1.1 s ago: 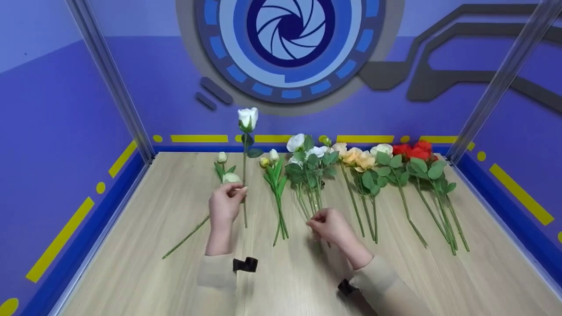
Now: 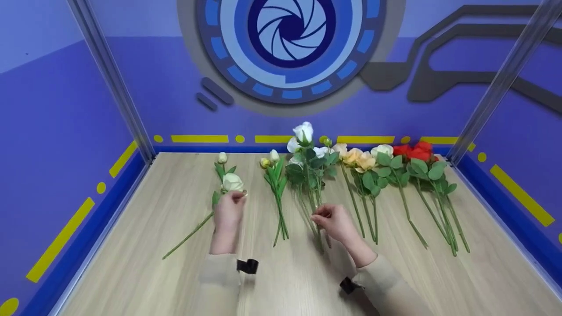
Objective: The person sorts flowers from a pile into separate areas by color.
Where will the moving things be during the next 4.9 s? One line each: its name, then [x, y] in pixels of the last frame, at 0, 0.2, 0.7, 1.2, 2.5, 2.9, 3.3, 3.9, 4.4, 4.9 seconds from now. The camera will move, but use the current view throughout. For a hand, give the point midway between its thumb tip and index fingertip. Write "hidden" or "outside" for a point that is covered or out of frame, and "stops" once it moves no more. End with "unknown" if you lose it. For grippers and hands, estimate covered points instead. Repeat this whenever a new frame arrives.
white rosebud with stem: [312, 178] [317, 184] [317, 193] stops
large cream rose: [212, 213] [212, 213] [213, 213] [213, 211] [237, 181] [260, 171] [285, 180] [305, 174] [356, 159] [391, 164]
left hand: [248, 199] [218, 208] [200, 228] [201, 231] [238, 200] [265, 196] [294, 200] [287, 197] [257, 197] [259, 203]
right hand: [315, 220] [321, 223] [323, 231] [323, 233] [316, 226] [301, 229] [296, 227] [316, 214] [359, 194] [394, 197]

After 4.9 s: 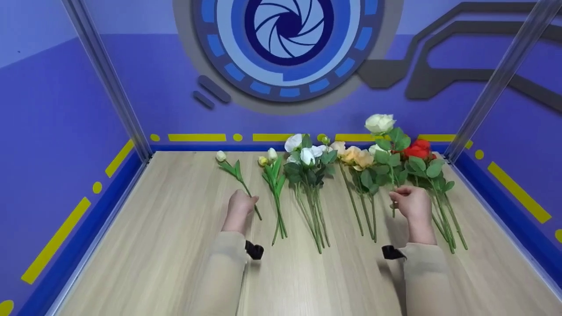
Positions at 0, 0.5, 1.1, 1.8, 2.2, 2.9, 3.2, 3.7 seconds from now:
large cream rose: [390, 162] [400, 186] stops
white tulip: [241, 180] [241, 180] [237, 181] [237, 180] [239, 168] [269, 168] [270, 175] [275, 185]
left hand: [257, 202] [255, 200] [251, 204] [252, 201] [255, 194] [281, 194] [282, 192] [285, 202]
right hand: [393, 195] [405, 208] [400, 218] [392, 196] [332, 204] [282, 216] [287, 220] [288, 230]

